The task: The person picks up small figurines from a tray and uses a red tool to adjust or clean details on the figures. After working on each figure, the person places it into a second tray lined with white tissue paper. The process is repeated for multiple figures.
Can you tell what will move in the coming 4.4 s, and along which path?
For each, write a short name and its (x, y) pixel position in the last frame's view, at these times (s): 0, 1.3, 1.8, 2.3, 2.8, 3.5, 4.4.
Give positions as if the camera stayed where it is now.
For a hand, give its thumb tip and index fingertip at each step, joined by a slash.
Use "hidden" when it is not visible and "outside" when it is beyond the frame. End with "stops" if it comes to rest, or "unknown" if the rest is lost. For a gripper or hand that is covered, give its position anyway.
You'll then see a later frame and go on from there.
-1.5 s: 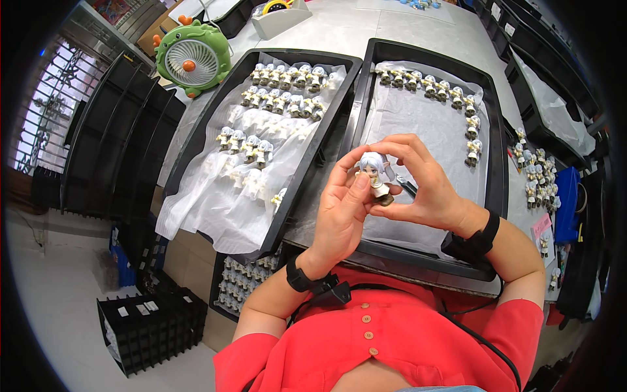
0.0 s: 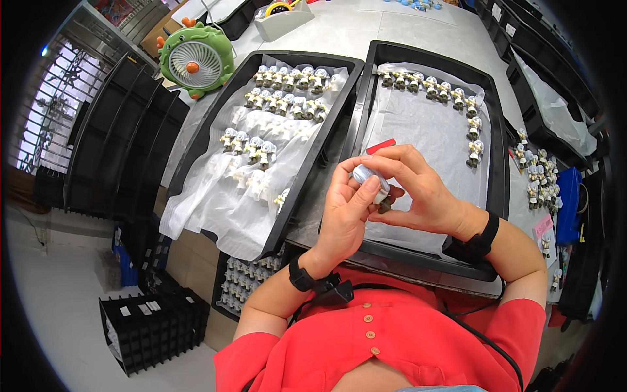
white-haired figurine: (374, 187) (376, 173) (376, 173) (375, 175) (379, 173) (276, 142) (287, 156)
left hand: (371, 176)/(370, 158) (353, 172)/(358, 151) (351, 171)/(356, 149) (361, 175)/(358, 150) (369, 176)/(362, 149) (283, 142)/(282, 107) (290, 163)/(284, 150)
right hand: (380, 208)/(365, 162) (380, 210)/(377, 145) (381, 210)/(376, 146) (380, 210)/(377, 145) (384, 205)/(380, 144) (389, 204)/(383, 142) (397, 172)/(388, 150)

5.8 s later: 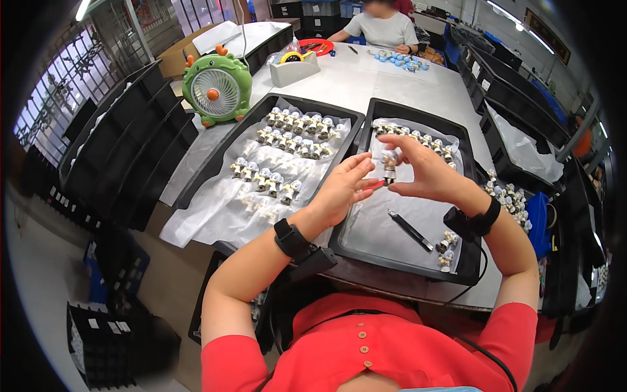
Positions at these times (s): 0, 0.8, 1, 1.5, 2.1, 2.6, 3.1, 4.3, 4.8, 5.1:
white-haired figurine: (389, 168) (380, 173) stops
left hand: (368, 158)/(372, 157) (360, 165)/(377, 168) (357, 162)/(378, 167) (355, 164)/(372, 161) (373, 177)/(369, 159) (376, 180)/(371, 160) (375, 179)/(372, 161) (372, 177)/(372, 164) (372, 177)/(372, 163) (365, 171)/(371, 161)
right hand: (393, 186)/(381, 139) (370, 214)/(370, 162) (372, 211)/(370, 162) (371, 205)/(371, 162) stops

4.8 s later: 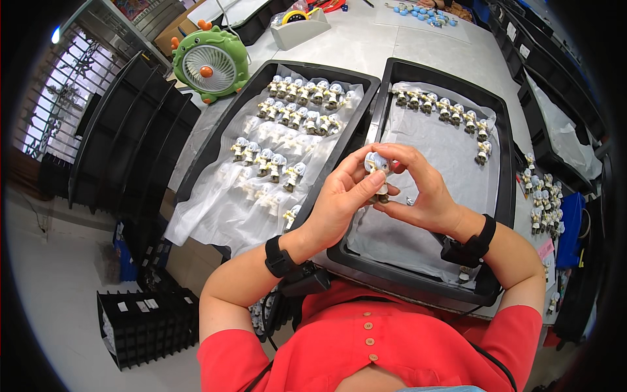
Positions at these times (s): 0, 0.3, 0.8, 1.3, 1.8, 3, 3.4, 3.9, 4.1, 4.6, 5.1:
left hand: (378, 171)/(381, 146) (368, 163)/(380, 144) (357, 156)/(379, 143) (374, 166)/(381, 145) (370, 167)/(381, 145) (372, 168)/(384, 148) (377, 170)/(384, 148) (370, 165)/(384, 149) (368, 163)/(385, 149) (358, 155)/(386, 146) (360, 153)/(383, 149)

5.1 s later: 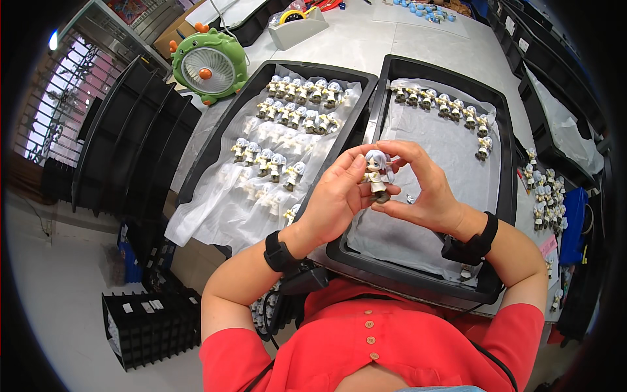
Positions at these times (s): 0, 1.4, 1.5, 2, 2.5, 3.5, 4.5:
white-haired figurine: (377, 175) (371, 189) (372, 189) (372, 192) (372, 195) (374, 190) (382, 176)
left hand: (358, 151)/(381, 146) (374, 177)/(395, 162) (376, 182)/(395, 163) (383, 186)/(395, 165) (384, 183)/(395, 166) (387, 192)/(395, 168) (373, 169)/(392, 156)
right hand: (380, 203)/(381, 145) (376, 213)/(375, 154) (377, 213)/(374, 155) (374, 214)/(369, 166) (375, 213)/(366, 168) (375, 217)/(367, 164) (381, 202)/(379, 145)

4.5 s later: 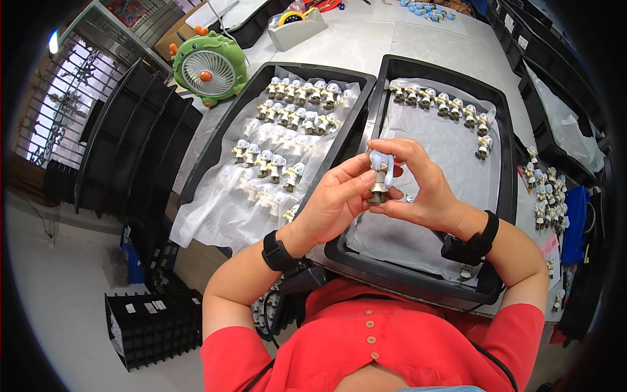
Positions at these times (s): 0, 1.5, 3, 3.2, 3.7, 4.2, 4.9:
white-haired figurine: (380, 176) (309, 172) (297, 186) stops
white-haired figurine: (484, 147) (484, 147) (474, 141) (469, 145) (366, 182) (362, 163) (363, 164)
left hand: (371, 169)/(390, 156) (313, 179)/(303, 164) (386, 214)/(397, 192) (392, 217)/(400, 197) (373, 170)/(372, 140) (372, 168)/(360, 121) (373, 178)/(359, 126)
right hand: (379, 203)/(376, 145) (398, 166)/(393, 137) (468, 161)/(473, 140) (467, 159)/(466, 142) (377, 199)/(350, 164) (376, 190)/(367, 135) (380, 194)/(370, 137)

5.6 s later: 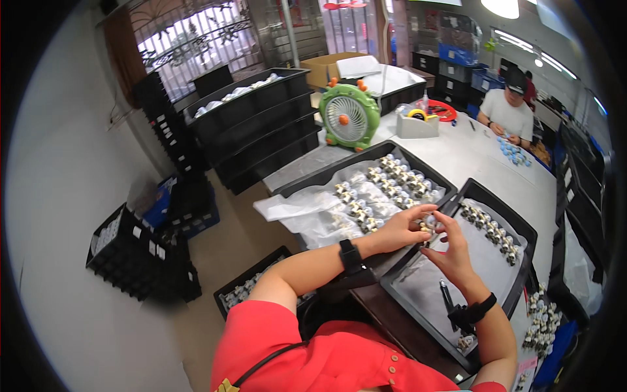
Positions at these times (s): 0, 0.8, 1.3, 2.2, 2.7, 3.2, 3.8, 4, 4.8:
white-haired figurine: (428, 226) (433, 231) (427, 234) (431, 236) (428, 253) (430, 242) (430, 242) (430, 241) (429, 236)
left hand: (428, 238)/(436, 208) (433, 240)/(440, 209) (428, 246)/(434, 209) (429, 234)/(431, 218) (429, 233)/(441, 240) (428, 220)/(445, 234) (424, 218)/(444, 237) (424, 218)/(444, 236) (426, 214)/(438, 220)
right hand: (424, 253)/(436, 213) (428, 255)/(441, 217) (425, 258)/(437, 218) (425, 259)/(442, 219) (419, 262)/(431, 226) (416, 264)/(445, 215) (418, 264)/(434, 223) (420, 262)/(434, 224) (425, 263)/(445, 219)

